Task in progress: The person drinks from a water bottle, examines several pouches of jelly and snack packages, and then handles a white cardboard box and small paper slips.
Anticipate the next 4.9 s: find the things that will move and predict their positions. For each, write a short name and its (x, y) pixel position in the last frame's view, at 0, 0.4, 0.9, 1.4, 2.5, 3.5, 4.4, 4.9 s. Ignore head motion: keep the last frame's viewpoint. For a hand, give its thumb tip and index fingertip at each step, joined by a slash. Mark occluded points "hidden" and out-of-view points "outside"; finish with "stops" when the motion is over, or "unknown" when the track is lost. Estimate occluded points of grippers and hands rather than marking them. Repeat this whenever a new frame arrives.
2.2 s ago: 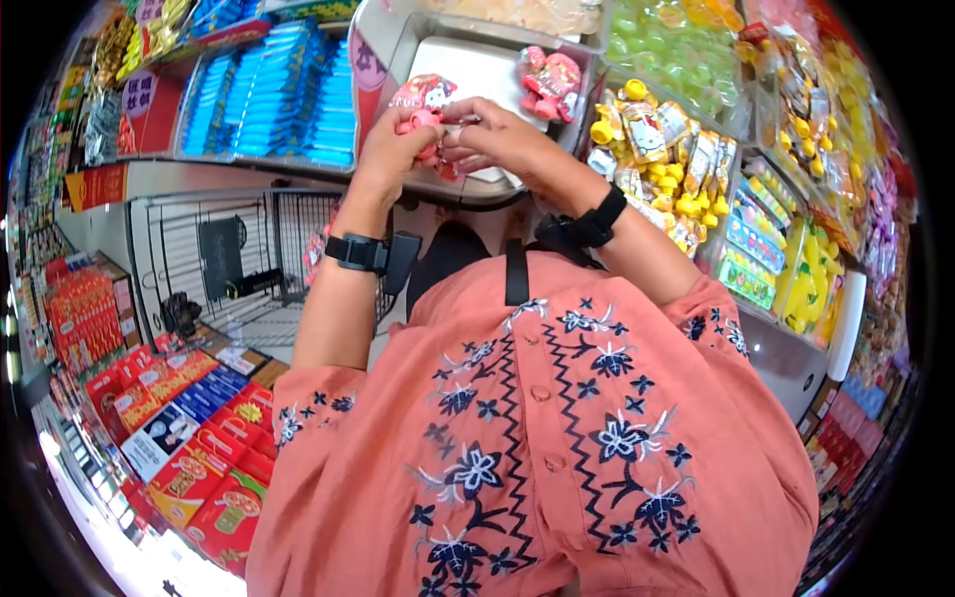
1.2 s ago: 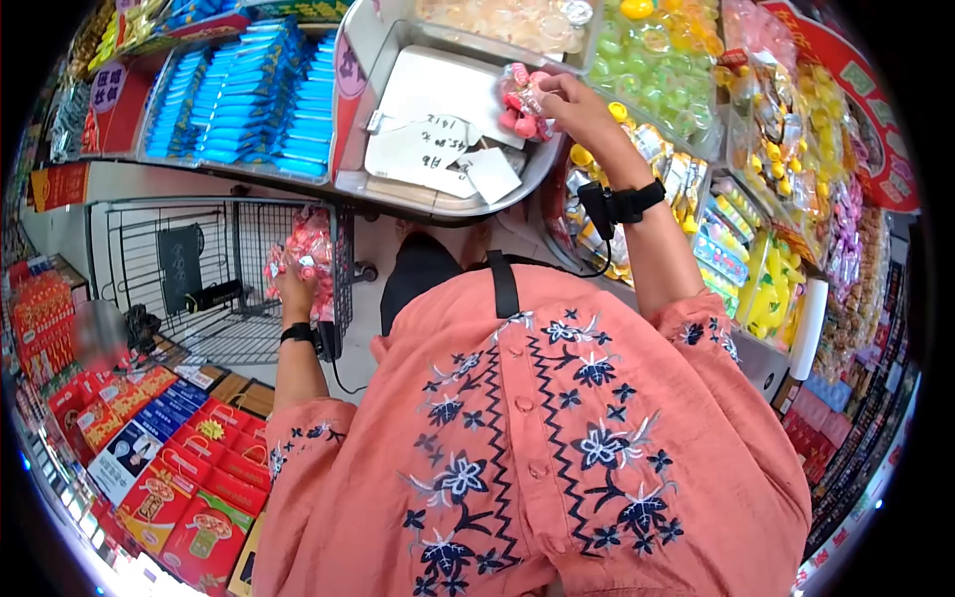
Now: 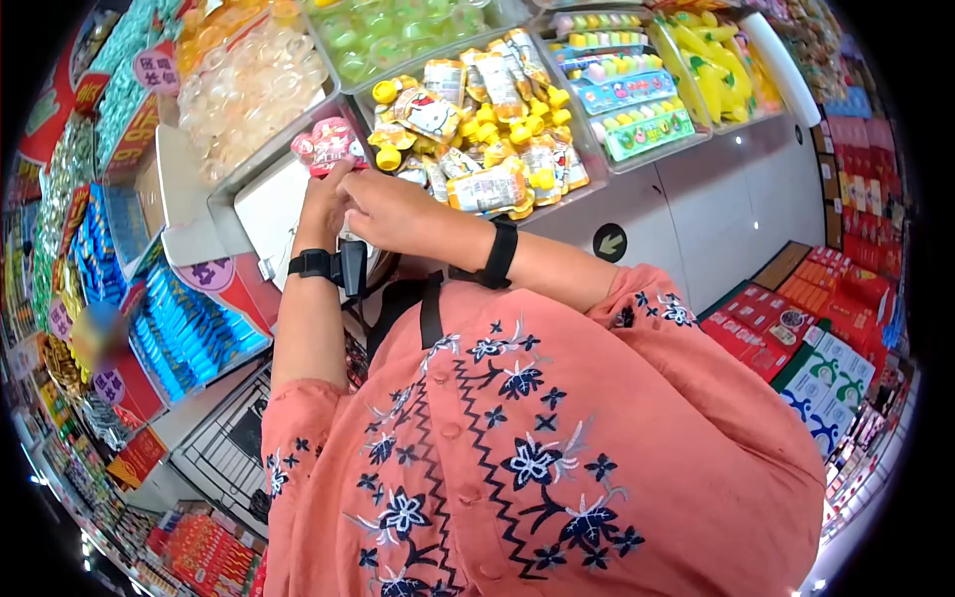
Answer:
second bunch of pink jelly pouches: (330, 148) (334, 146) (332, 145) (325, 153) (313, 410) (307, 408) hidden hidden
small white paper slip: (267, 269) (267, 269) (267, 269) (267, 269) (267, 269) hidden (269, 240) (315, 198)
left hand: (350, 158)/(356, 162) (338, 160)/(347, 163) (336, 149)/(346, 154) (319, 163)/(323, 161) (314, 417)/(313, 416) (323, 416)/(327, 415) (265, 346)/(266, 335) (301, 271)/(276, 273)
right hand: (354, 213)/(351, 199) (370, 203)/(366, 192) (388, 203)/(382, 189) (386, 208)/(382, 190) (329, 235)/(331, 219) (264, 280)/(259, 263) (257, 233)/(271, 243) (306, 188)/(313, 203)

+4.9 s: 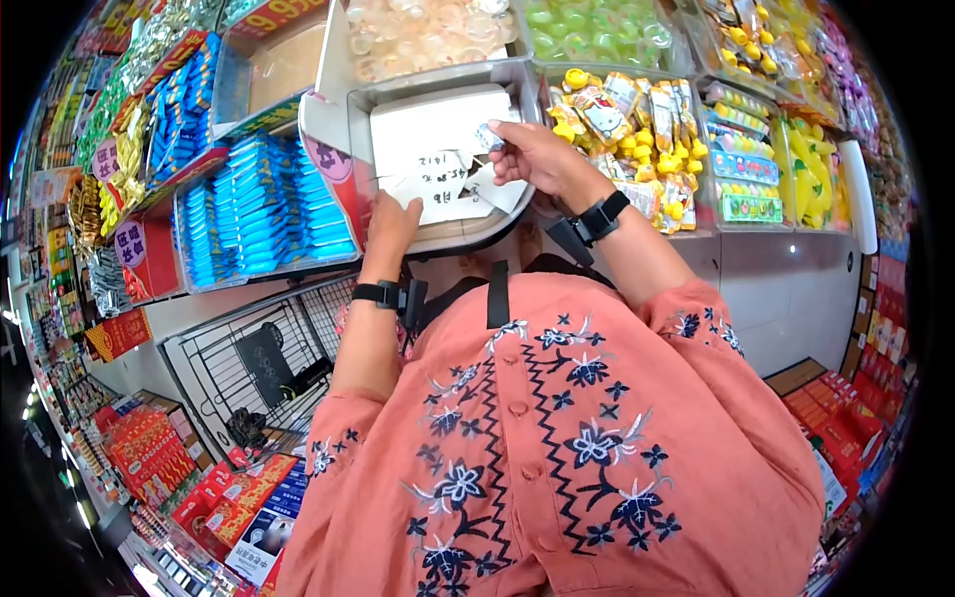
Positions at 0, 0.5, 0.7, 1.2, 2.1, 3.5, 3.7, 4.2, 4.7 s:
white cardboard piece with handwriting: (440, 155) (440, 155) (440, 155) (442, 156) (437, 157) (424, 105) (416, 131) (408, 162) (425, 184)
small white paper slip: (489, 137) (508, 155) (517, 168) hidden hidden hidden hidden hidden hidden
left hand: (418, 202)/(386, 194) (419, 196)/(384, 200) (417, 197)/(386, 200) (424, 206)/(393, 202) (395, 219)/(376, 212) (335, 127)/(332, 112) (344, 147)/(354, 136) (371, 188)/(383, 167) (394, 211)/(401, 194)
right hand: (494, 124)/(490, 140) (503, 124)/(490, 143) (491, 140)/(488, 151) (500, 165)/(497, 166) (486, 141)/(497, 147) (514, 73)/(518, 90) (502, 101)/(499, 115) (487, 159)/(485, 163) (496, 182)/(502, 189)

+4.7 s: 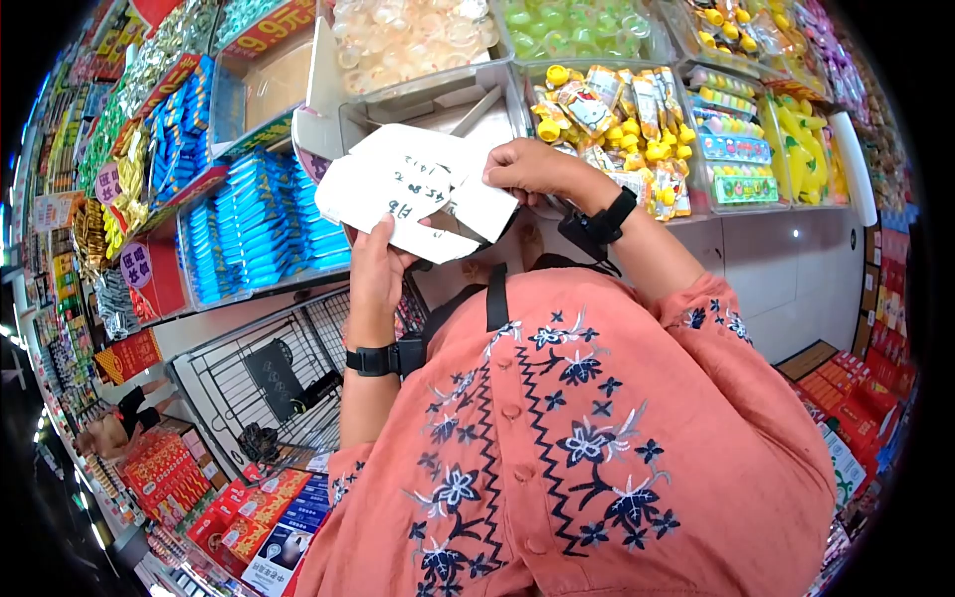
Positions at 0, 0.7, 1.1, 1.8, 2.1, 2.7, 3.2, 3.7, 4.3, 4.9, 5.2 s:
white cardboard piece with handwriting: (418, 188) (441, 162) stops
small white paper slip: hidden hidden hidden hidden (526, 138) (528, 140) (528, 142) hidden hidden (449, 153) hidden
small clear-wrapped snack packet: hidden hidden hidden hidden hidden hidden hidden hidden hidden (386, 179) (343, 228)
left hand: (388, 215)/(394, 199) (421, 224)/(428, 230) (424, 208)/(407, 200) (473, 191)/(467, 184) (473, 196)/(467, 183) (494, 199)/(480, 195) (484, 201)/(477, 201) (484, 204)/(493, 196) (463, 183)/(460, 171) (377, 191)/(387, 177) (343, 230)/(355, 204)
right hand: (484, 180)/(492, 187) (509, 139)/(513, 152) (488, 147)/(490, 153) (491, 108)/(484, 114) (510, 112)/(501, 117) (510, 114)/(502, 121) (510, 114)/(503, 125) (504, 115)/(499, 127) (483, 123)/(481, 135) (447, 143)/(435, 142) (413, 139)/(406, 136)

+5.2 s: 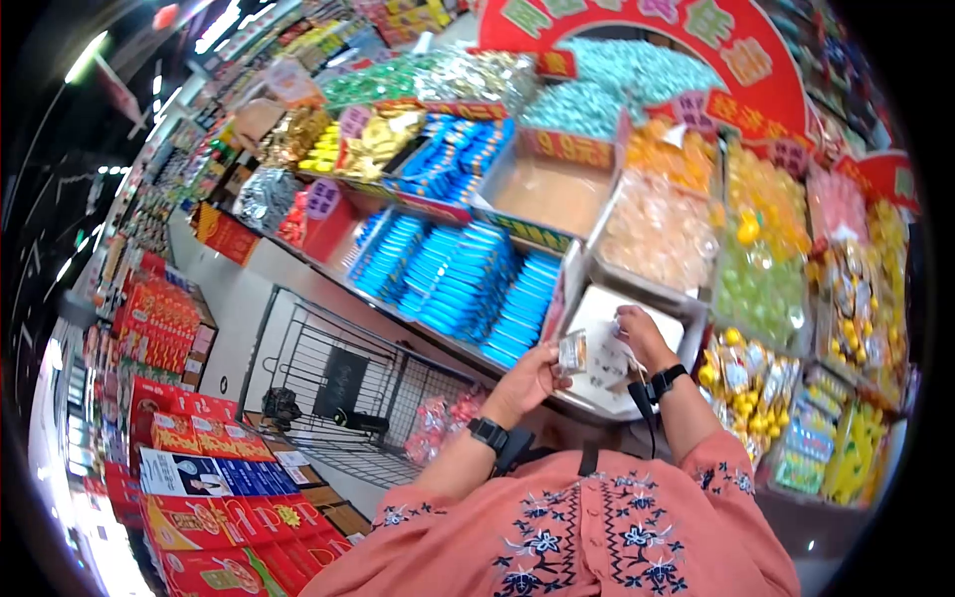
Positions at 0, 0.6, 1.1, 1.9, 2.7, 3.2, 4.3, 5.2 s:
small clear-wrapped snack packet: (571, 352) (552, 361) (550, 363) (546, 362) (550, 356) (551, 365) (547, 391) (549, 386)
small yellow snack packet with green edges: hidden hidden hidden hidden hidden (639, 368) (585, 353) (592, 349)
left hand: (554, 349)/(570, 338) (535, 356)/(551, 349) (534, 357)/(549, 350) (528, 354)/(545, 348) (532, 353)/(542, 340) (540, 350)/(556, 349) (563, 356)/(569, 354) (565, 351)/(574, 342)
right hand: (620, 319)/(615, 313) (638, 382)/(647, 383) (638, 380)/(643, 377) (641, 375)/(649, 377) (652, 368)/(659, 371) (653, 367)/(647, 351) (599, 362)/(596, 344) (611, 351)/(598, 344)

